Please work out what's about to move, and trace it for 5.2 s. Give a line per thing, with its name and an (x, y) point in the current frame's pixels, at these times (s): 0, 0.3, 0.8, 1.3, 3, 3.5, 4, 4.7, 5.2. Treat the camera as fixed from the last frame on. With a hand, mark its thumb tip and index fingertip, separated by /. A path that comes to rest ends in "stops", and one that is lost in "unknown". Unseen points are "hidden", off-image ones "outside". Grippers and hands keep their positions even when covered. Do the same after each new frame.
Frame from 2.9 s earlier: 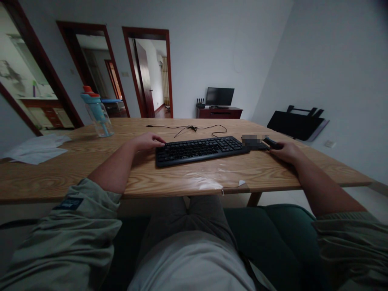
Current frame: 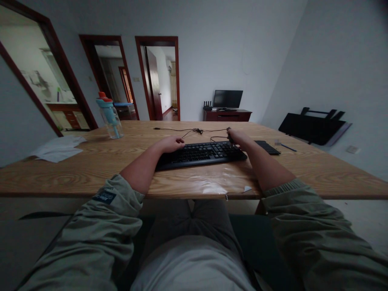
black keycap puller tool: (230, 135) (210, 127) (205, 129) (206, 130) (206, 130) (203, 129) (201, 127) (204, 127) hidden
left hand: (186, 146)/(185, 145) (190, 143)/(191, 142) (194, 149)/(195, 148) (198, 152)/(197, 150) (190, 152)/(197, 153) (185, 146)/(187, 147) stops
right hand: (228, 132)/(228, 138) (205, 128)/(207, 131) (199, 132)/(202, 133) stops

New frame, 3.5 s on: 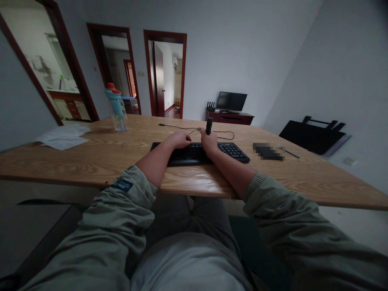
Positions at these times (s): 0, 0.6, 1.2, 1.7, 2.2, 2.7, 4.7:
black keycap puller tool: (210, 127) (208, 125) (211, 126) hidden hidden hidden (279, 148)

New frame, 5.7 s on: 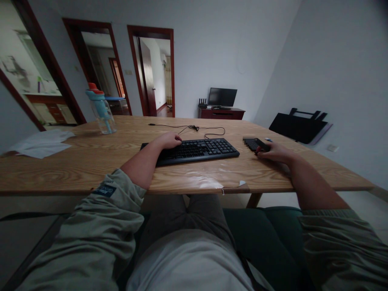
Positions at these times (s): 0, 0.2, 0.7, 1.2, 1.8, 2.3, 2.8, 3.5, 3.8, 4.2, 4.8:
black keycap puller tool: (262, 145) (262, 145) (262, 145) (261, 145) (260, 138) hidden hidden (212, 129) stops
left hand: (180, 144)/(182, 143) (180, 144)/(182, 143) (180, 143)/(182, 143) (180, 143)/(182, 142) (180, 144)/(182, 144) (180, 144)/(182, 145) (180, 144)/(182, 144) (192, 144)/(193, 143) (195, 147)/(197, 146) stops
right hand: (257, 156)/(258, 153) (257, 156)/(257, 153) (257, 154)/(257, 152) (257, 154)/(256, 151) (250, 144)/(251, 143) unknown

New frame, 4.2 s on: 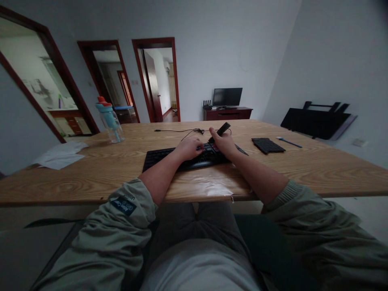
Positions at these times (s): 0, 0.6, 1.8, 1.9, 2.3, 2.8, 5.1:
black keycap puller tool: (221, 131) (219, 131) (218, 131) (218, 132) (213, 129) (209, 129) hidden
left hand: (202, 150)/(203, 151) (203, 150)/(203, 152) (201, 150)/(202, 150) (201, 149)/(201, 148) (198, 151)/(202, 151) (182, 141)/(186, 142) (184, 148)/(184, 149)
right hand: (210, 129)/(214, 142) (207, 131)/(214, 143) (206, 135)/(211, 143) (207, 135)/(211, 143) (205, 136)/(206, 140) (201, 132)/(201, 136) unknown

